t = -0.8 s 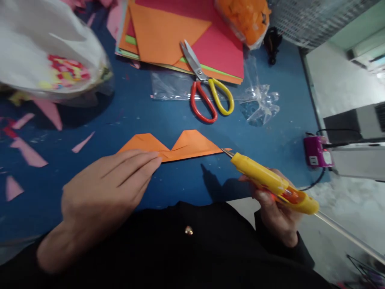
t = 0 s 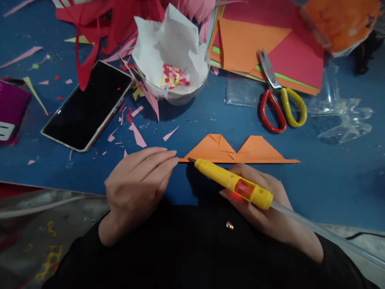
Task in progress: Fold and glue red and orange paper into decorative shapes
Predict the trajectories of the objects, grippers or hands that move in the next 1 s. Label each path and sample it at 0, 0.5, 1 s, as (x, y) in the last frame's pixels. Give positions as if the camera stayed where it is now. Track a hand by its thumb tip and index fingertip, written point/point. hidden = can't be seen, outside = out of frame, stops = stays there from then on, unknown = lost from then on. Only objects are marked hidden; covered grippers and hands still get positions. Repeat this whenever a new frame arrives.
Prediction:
left hand: (170, 164)/(177, 159) (173, 169)/(183, 162) (172, 171)/(186, 164)
right hand: (221, 187)/(228, 186) (221, 192)/(235, 195) (222, 191)/(234, 194)

